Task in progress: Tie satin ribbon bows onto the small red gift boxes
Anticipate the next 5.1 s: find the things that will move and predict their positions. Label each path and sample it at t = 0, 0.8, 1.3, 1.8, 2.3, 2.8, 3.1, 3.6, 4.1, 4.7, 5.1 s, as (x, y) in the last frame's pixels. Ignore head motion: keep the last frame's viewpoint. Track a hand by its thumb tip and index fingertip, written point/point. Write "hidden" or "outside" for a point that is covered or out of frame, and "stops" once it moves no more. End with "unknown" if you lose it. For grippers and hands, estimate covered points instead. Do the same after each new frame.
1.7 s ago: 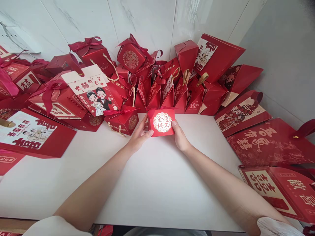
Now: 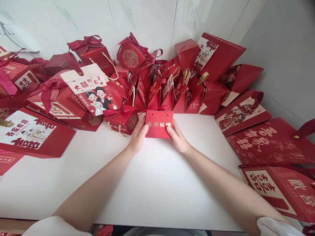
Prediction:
left hand: (147, 124)/(152, 115) (148, 125)/(151, 114) (149, 126)/(152, 115) (150, 127)/(151, 115) (145, 123)/(152, 116) (149, 127)/(147, 115) (150, 130)/(150, 118) (148, 127)/(153, 120) stops
right hand: (168, 126)/(165, 116) (168, 126)/(164, 117) (168, 125)/(164, 116) (168, 126)/(163, 118) (170, 126)/(165, 114) (164, 128)/(173, 112) (166, 126)/(164, 120) (172, 124)/(169, 116) (171, 124)/(167, 117) stops

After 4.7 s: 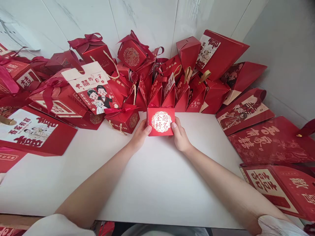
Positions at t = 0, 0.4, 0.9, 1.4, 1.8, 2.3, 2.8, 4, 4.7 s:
small red gift box with bow and gold lettering: (161, 121) (161, 121) (161, 121) (163, 119) (158, 117) (158, 115) (158, 119) (162, 122) (165, 118)
left hand: (149, 125)/(153, 119) (149, 125)/(153, 119) (149, 125)/(153, 119) (150, 124)/(154, 115) (146, 120)/(144, 113) (152, 126)/(146, 111) (149, 124)/(154, 115) (152, 127)/(152, 116) (151, 127)/(153, 113)
right hand: (172, 123)/(168, 117) (172, 122)/(168, 117) (172, 122)/(167, 117) (172, 122)/(172, 114) (167, 125)/(175, 109) (168, 124)/(171, 115) (167, 128)/(166, 115) (172, 123)/(166, 115) (178, 119)/(165, 116)

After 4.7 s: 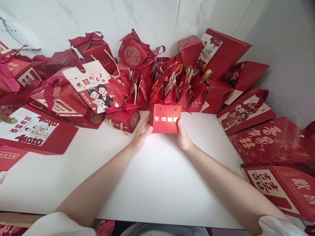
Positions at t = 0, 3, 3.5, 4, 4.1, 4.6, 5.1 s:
small red gift box with bow and gold lettering: (165, 118) (165, 118) (165, 119) (166, 117) (162, 114) (159, 119) (158, 120)
left hand: (151, 126)/(154, 112) (155, 126)/(156, 112) (156, 126)/(155, 112) (151, 123)/(155, 115) (147, 120)/(154, 117) (154, 127)/(151, 116) (157, 130)/(146, 110)

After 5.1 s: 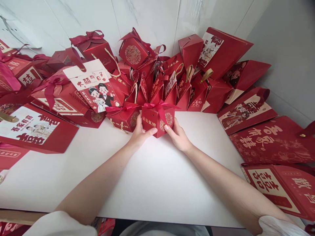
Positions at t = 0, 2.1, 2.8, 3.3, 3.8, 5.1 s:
small red gift box with bow and gold lettering: (158, 119) (159, 115) (162, 114) (165, 115) (163, 114) (162, 122)
right hand: (165, 125)/(165, 116) (168, 123)/(167, 114) (178, 116)/(163, 116) (178, 115)/(159, 122) (180, 113)/(160, 122) (181, 116)/(172, 113)

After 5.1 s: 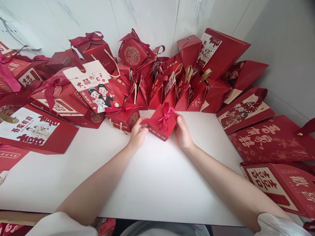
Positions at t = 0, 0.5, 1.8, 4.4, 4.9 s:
small red gift box with bow and gold lettering: (162, 122) (161, 133) (95, 155) hidden hidden
left hand: (147, 129)/(151, 124) (149, 121)/(148, 112) (84, 164)/(82, 135) unknown
right hand: (181, 116)/(172, 113) (171, 121)/(173, 115) (176, 122)/(176, 119) (170, 127)/(172, 122) (170, 125)/(171, 120)

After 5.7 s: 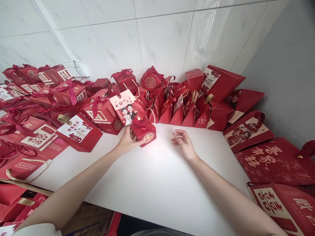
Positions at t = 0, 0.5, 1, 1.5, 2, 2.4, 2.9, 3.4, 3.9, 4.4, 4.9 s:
small red gift box with gold rope handle: (144, 134) (157, 147) (163, 144) (163, 145) (164, 146) (165, 141) (162, 141) (163, 144) (163, 145) stops
red satin ribbon: (142, 126) (154, 139) (163, 137) (163, 137) (163, 138) (165, 139) (166, 138) (168, 140) stops
left hand: (145, 140)/(137, 127) (146, 149)/(152, 137) (157, 123)/(160, 123) (162, 136)/(161, 136) (156, 135)/(158, 136) (162, 139)/(160, 140) (165, 141)/(162, 141) (167, 144)/(162, 143) (166, 144)/(166, 142) (167, 143)/(163, 141) (168, 143)/(163, 141)
right hand: (176, 135)/(176, 132) (175, 135)/(174, 132) (176, 133)/(174, 130) (177, 133)/(176, 130) (184, 136)/(180, 132) (151, 155)/(151, 151) (153, 154)/(151, 153) (157, 160)/(153, 160) (156, 169)/(155, 164) (173, 149)/(170, 142) (171, 149)/(168, 138)

